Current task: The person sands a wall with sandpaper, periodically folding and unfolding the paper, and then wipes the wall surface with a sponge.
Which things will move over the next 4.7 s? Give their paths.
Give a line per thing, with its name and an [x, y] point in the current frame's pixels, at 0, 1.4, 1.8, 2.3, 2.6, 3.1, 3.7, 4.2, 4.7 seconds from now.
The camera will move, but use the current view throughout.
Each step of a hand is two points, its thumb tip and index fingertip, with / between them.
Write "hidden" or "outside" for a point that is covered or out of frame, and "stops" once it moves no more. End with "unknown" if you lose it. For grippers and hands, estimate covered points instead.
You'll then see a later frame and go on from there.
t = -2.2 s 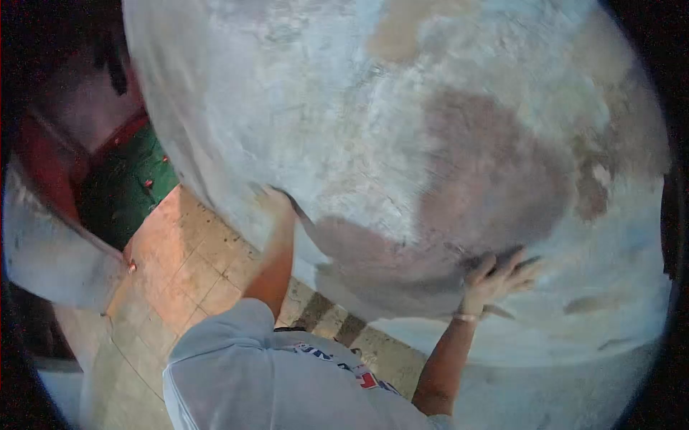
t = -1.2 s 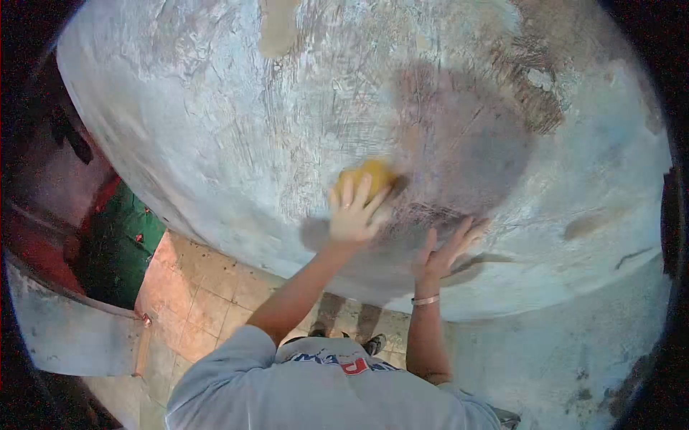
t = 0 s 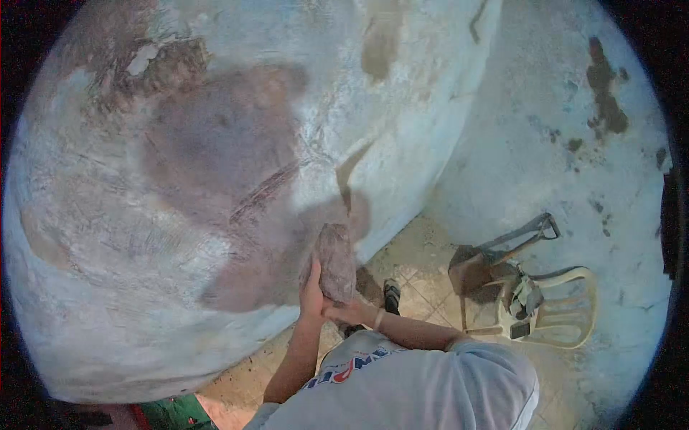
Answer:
yellow sponge with gray sandpaper: [336, 261] [393, 138] [377, 60] [428, 3] [446, 118] [482, 14] outside [460, 101] outside
left hand: [314, 262]/[323, 255] [232, 321]/[240, 311] [226, 301]/[235, 290] [236, 255]/[235, 246] [233, 224]/[223, 210] [280, 141]/[241, 136] [284, 147]/[246, 143] stops
right hand: [324, 312]/[318, 285] [378, 132]/[395, 122] [348, 90]/[357, 58] [398, 28]/[410, 1] [441, 120]/[449, 114] [468, 21]/[476, 10] outside [457, 95]/[464, 92] outside

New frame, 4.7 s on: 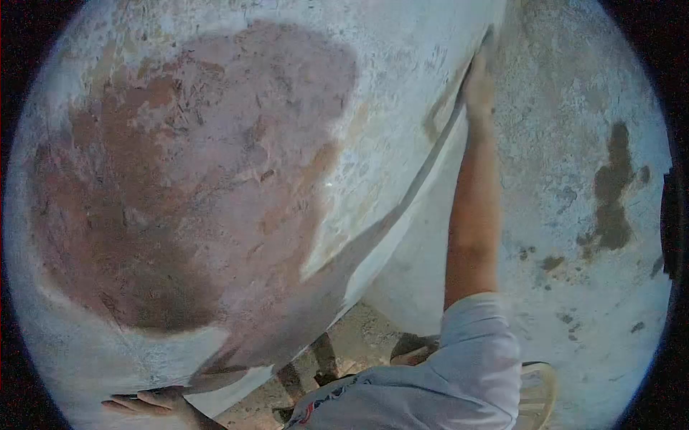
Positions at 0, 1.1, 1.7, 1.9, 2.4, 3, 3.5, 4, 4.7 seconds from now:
yellow sponge with gray sandpaper: [486, 48] [407, 227] [467, 99] [402, 235] [468, 84] [397, 250] [349, 300] [445, 151] [439, 129]
left hand: [133, 390]/[103, 389] [145, 392]/[113, 394] [142, 393]/[112, 392] [142, 393]/[111, 393] [143, 392]/[112, 392] [151, 388]/[119, 395] [150, 396]/[117, 400] [146, 391]/[114, 393] [146, 394]/[116, 395]
right hand: [481, 58]/[481, 53] [398, 228]/[402, 224] [461, 109]/[466, 99] [390, 228]/[398, 222] [458, 89]/[469, 71] [397, 245]/[399, 238] [356, 280]/[354, 275] [426, 165]/[425, 158] [419, 155]/[403, 148]

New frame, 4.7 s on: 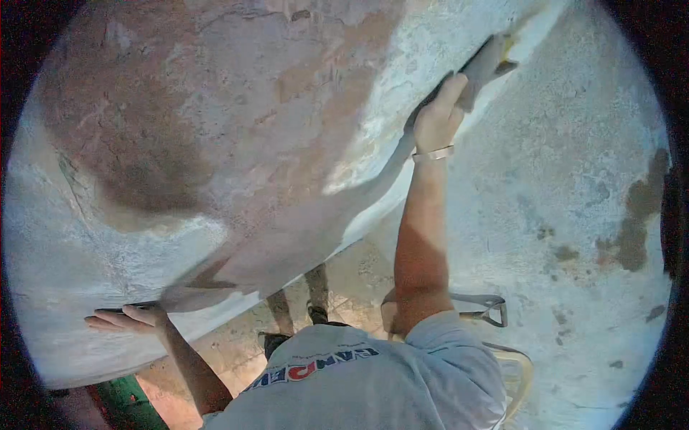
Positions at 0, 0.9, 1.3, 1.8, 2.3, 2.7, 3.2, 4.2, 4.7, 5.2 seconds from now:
yellow sponge with gray sandpaper: [484, 67] outside [291, 256] outside [191, 177] [121, 203] hidden [97, 252] hidden hidden
left hand: [123, 306]/[93, 308] [78, 342]/[65, 348] [83, 341]/[67, 346] [86, 343]/[71, 347] [84, 340]/[69, 346] [84, 342]/[69, 347] [84, 345]/[70, 346] [83, 346]/[70, 348] [83, 351]/[70, 348] [96, 361]/[82, 349]
right hand: [459, 84]/[441, 78] outside [294, 244]/[298, 237] [259, 60]/[342, 0] [154, 188]/[205, 107] [133, 235]/[102, 196] unknown

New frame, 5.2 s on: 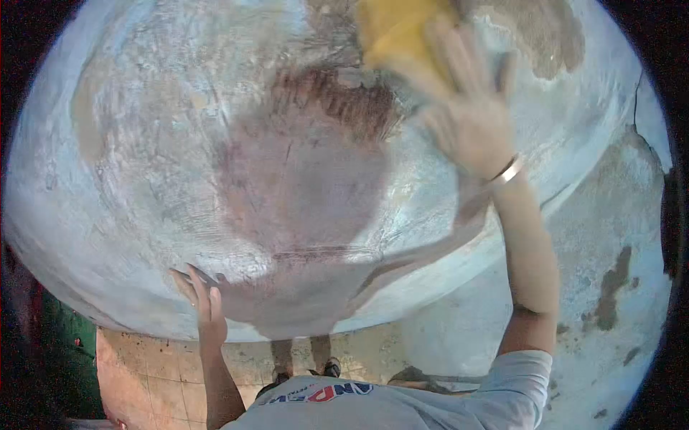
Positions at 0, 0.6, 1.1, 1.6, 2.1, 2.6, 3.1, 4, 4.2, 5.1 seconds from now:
yellow sponge with gray sandpaper: [407, 34] [217, 160] [257, 181] [578, 6] hidden hidden hidden hidden hidden hidden
left hand: [211, 286]/[185, 264] [242, 360]/[237, 343] [250, 411]/[242, 393] [221, 404]/[227, 390] [168, 356]/[167, 343] [168, 334]/[172, 321] [194, 321]/[197, 309] [248, 337]/[248, 326] [257, 338]/[256, 328] unknown
right hand: [410, 112]/[406, 57] [295, 181]/[246, 180] [309, 210]/[270, 194] [539, 18]/outside unknown

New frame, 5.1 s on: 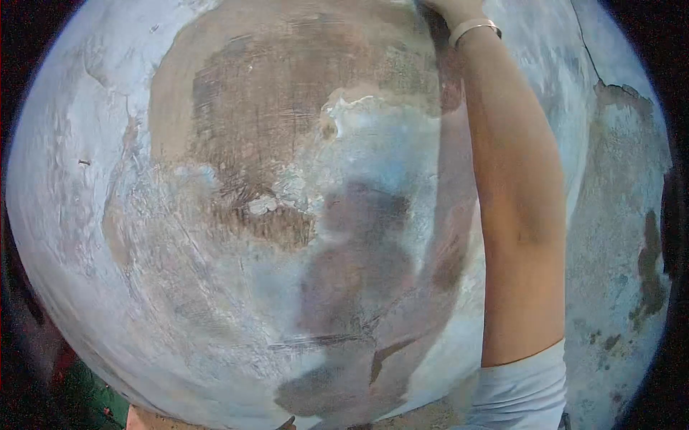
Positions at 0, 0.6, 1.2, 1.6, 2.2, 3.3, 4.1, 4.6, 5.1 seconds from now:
yellow sponge with gray sandpaper: outside outside [206, 92] [160, 172] [187, 284] outside outside outside outside
right hand: outside outside outside [193, 179]/[164, 157] [221, 283]/[193, 278] outside outside outside outside

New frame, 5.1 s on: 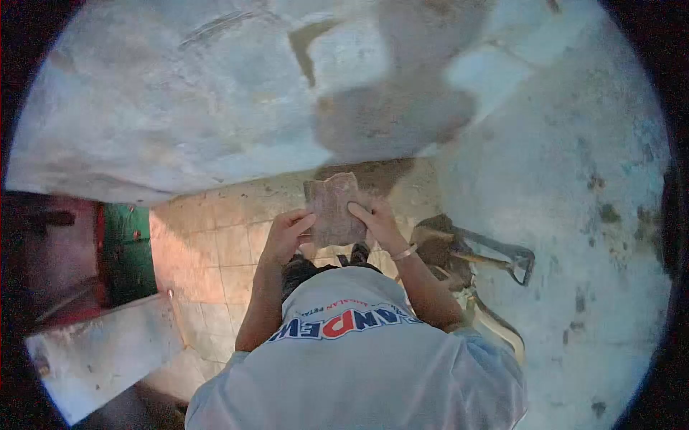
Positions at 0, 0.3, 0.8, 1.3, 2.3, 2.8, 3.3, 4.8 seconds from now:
yellow sponge with gray sandpaper: [335, 210] [295, 198] [220, 182] [193, 179] [40, 116] [37, 116] [84, 150] hidden
left hand: [310, 215]/[314, 216] [273, 209]/[276, 205] [214, 193]/[237, 184] [169, 182]/[185, 170] [51, 96]/[44, 99] [52, 102]/[44, 107] [88, 138]/[83, 140] unknown
right hand: [351, 209]/[347, 205] [311, 195]/[314, 191] [216, 179]/[219, 182] [202, 179]/[211, 189] [237, 150]/[238, 152] [213, 144]/[215, 142] [188, 159]/[194, 154] [177, 145]/[184, 145]

